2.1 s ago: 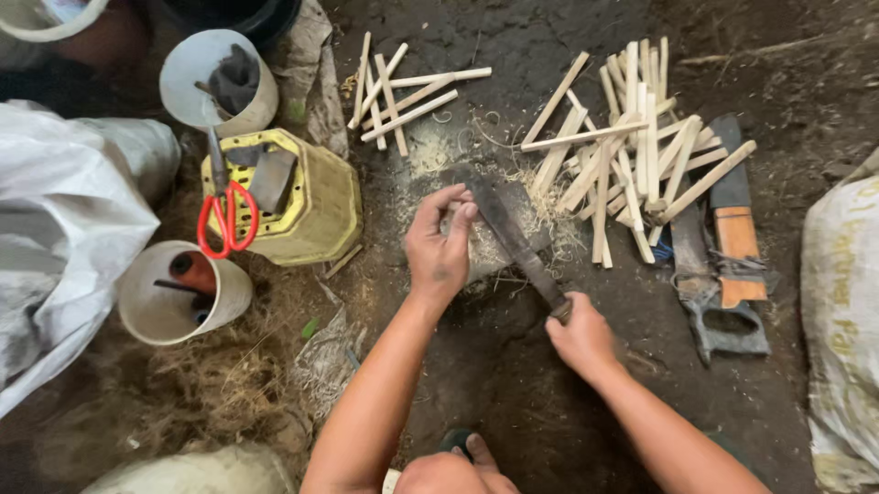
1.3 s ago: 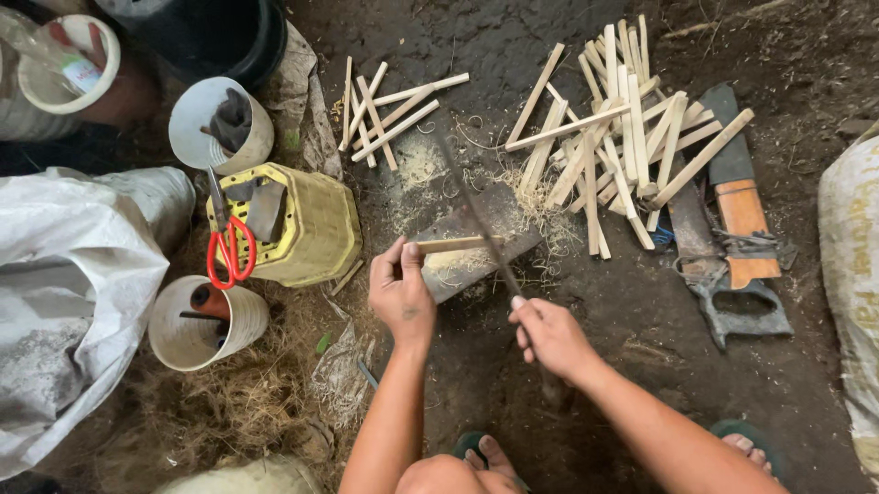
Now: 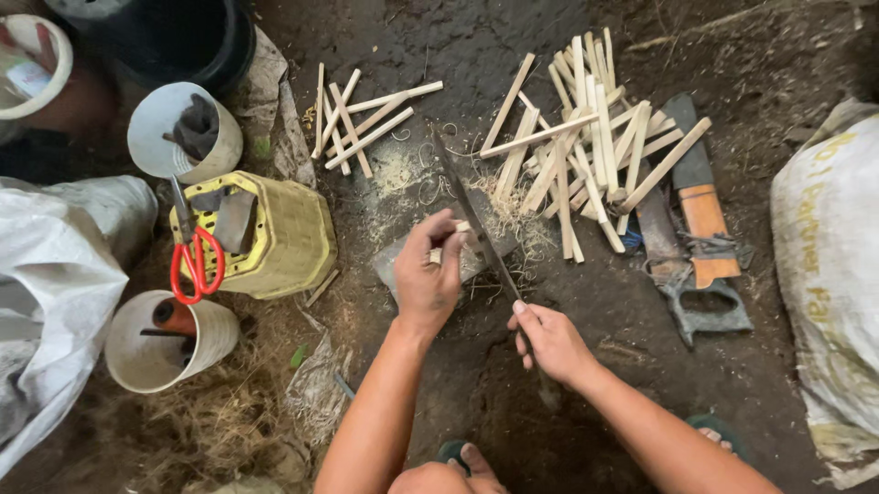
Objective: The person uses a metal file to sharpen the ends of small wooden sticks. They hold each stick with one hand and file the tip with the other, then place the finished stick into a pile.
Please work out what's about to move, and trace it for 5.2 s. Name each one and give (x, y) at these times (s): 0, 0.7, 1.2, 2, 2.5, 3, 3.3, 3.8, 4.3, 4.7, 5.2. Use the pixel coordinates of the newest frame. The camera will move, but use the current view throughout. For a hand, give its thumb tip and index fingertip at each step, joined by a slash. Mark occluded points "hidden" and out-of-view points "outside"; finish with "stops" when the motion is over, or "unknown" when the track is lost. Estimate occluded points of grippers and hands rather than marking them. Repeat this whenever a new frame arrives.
long dark metal blade (machete): (486, 244) (495, 245) (486, 212) (465, 233) (475, 203) (468, 204) (464, 205) (461, 201) (459, 198) (457, 195) (451, 194)
left hand: (462, 236)/(447, 213) (468, 241)/(456, 225) (466, 236)/(463, 225) (446, 241)/(437, 218) (456, 238)/(449, 226) (462, 241)/(456, 229) stops
right hand: (519, 306)/(513, 331) (524, 303)/(517, 328) (523, 299)/(518, 320) (509, 318)/(517, 339) (528, 302)/(514, 321) (521, 302)/(509, 321) (518, 301)/(507, 321) stops

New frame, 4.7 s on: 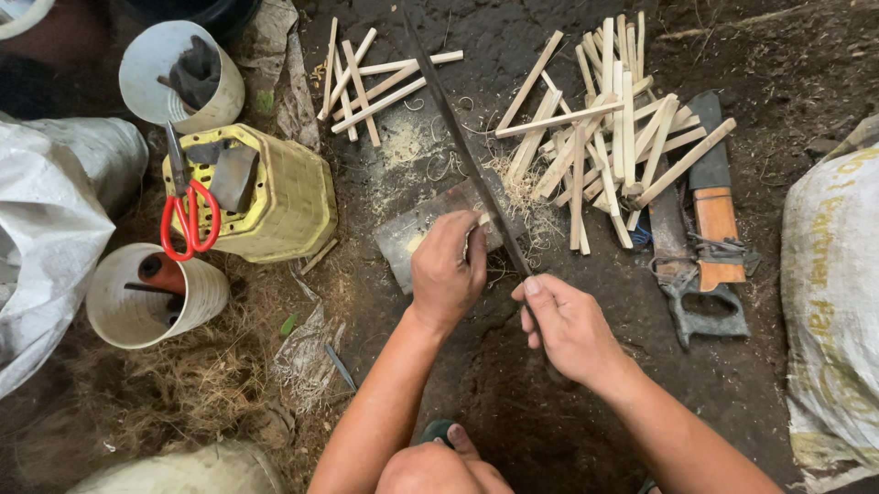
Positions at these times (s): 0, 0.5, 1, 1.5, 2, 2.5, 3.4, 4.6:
long dark metal blade (machete): (475, 176) (470, 175) (467, 174) (462, 166) (462, 187) (453, 215) (469, 256) (489, 233)
small wooden stick: (482, 220) (478, 217) (477, 217) (472, 208) (469, 228) (470, 234) (454, 228) (457, 234)
left hand: (480, 228)/(476, 214) (479, 225)/(476, 213) (477, 227)/(473, 215) (469, 229)/(472, 219) (462, 248)/(473, 218) (451, 262)/(457, 249) (432, 259)/(421, 259) (435, 264)/(430, 265)
right hand: (530, 284)/(517, 304) (527, 287)/(516, 304) (526, 285)/(515, 305) (526, 286)/(515, 307) (523, 287)/(522, 315) (509, 296)/(514, 309) (493, 285)/(499, 306) (515, 272)/(518, 291)

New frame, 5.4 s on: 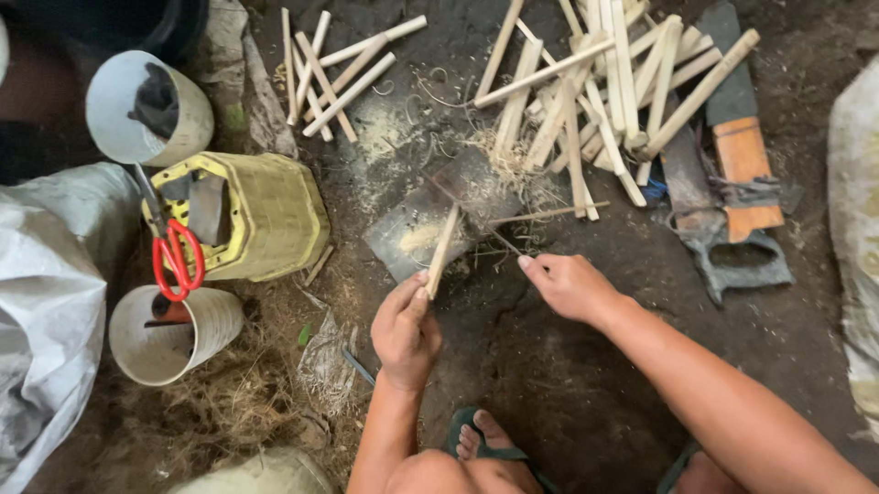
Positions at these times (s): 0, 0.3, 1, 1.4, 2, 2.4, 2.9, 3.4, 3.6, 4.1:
long dark metal blade (machete): (483, 225) (483, 223) (491, 254) (489, 237) (483, 224) (396, 276) (410, 282) (461, 258) (485, 239) (487, 235)
left hand: (422, 294)/(423, 293) (420, 294)/(418, 295) (414, 293)/(399, 285) (419, 292)/(407, 287) (416, 293)/(401, 287) (413, 296)/(406, 287) (409, 303)/(402, 293) (415, 303)/(405, 293) (414, 303)/(405, 294) (423, 294)/(408, 286)
right hand: (525, 263)/(537, 279) (519, 258)/(534, 277) (513, 279)/(523, 293) (509, 278)/(519, 288) (523, 268)/(539, 289) (490, 326)/(504, 331) (490, 322)/(515, 319) (522, 290)/(543, 300) (525, 280)/(544, 292) (530, 278)/(545, 296)

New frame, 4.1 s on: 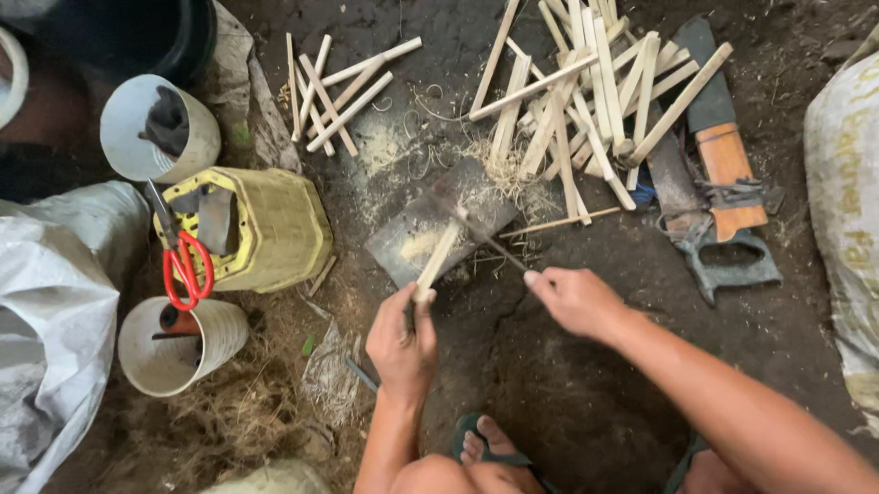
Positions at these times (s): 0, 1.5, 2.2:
long dark metal blade (machete): (488, 239) (496, 257) (498, 249)

